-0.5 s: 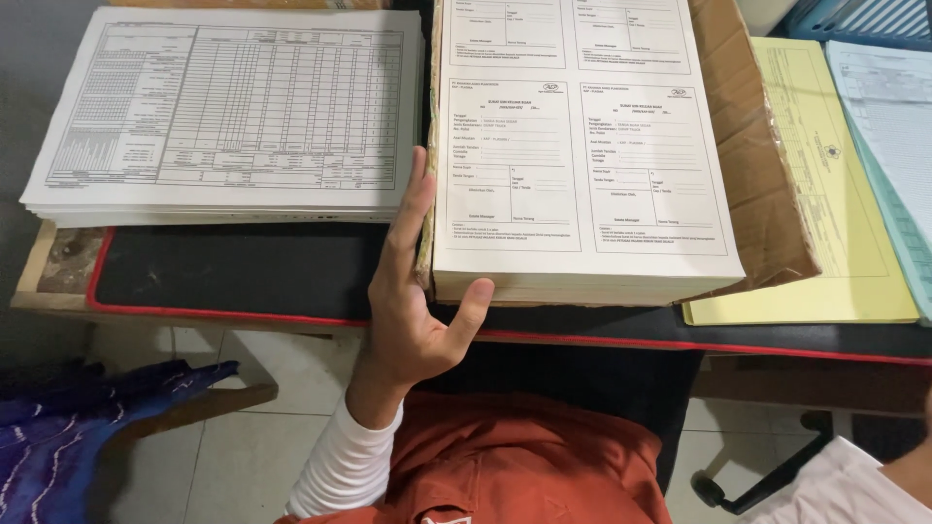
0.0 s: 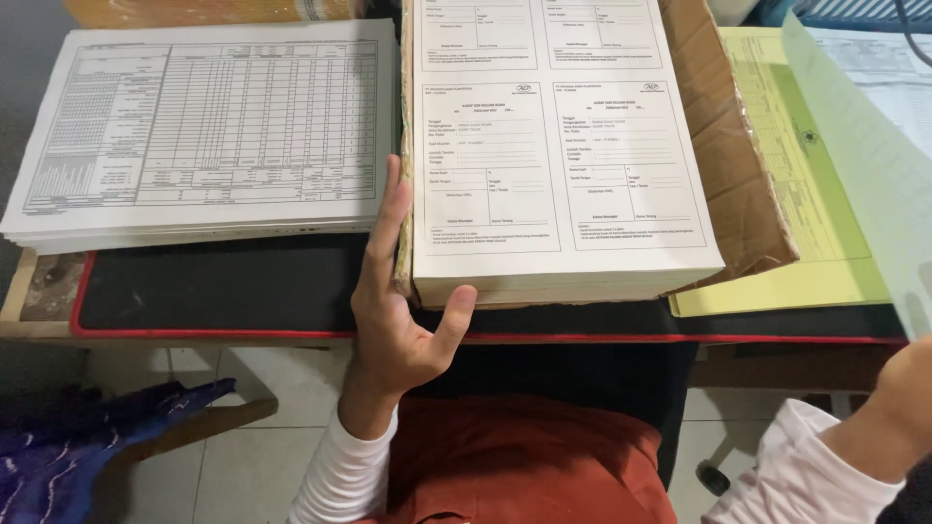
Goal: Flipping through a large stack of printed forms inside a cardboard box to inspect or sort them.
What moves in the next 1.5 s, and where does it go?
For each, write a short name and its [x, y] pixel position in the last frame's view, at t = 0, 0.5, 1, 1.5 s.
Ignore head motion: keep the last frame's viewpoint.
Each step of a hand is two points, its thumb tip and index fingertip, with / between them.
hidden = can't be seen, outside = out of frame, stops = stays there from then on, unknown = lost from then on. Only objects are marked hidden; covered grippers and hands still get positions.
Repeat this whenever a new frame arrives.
pale green printed grid form: [877, 167] [744, 145] [635, 129] [547, 140]
left hand: [465, 279]/[402, 191] [464, 294]/[397, 198] [467, 322]/[389, 202] [471, 341]/[384, 206]
right hand: [931, 315]/[917, 308] [849, 307]/[767, 245] [506, 288]/[478, 255] [452, 299]/[445, 234]

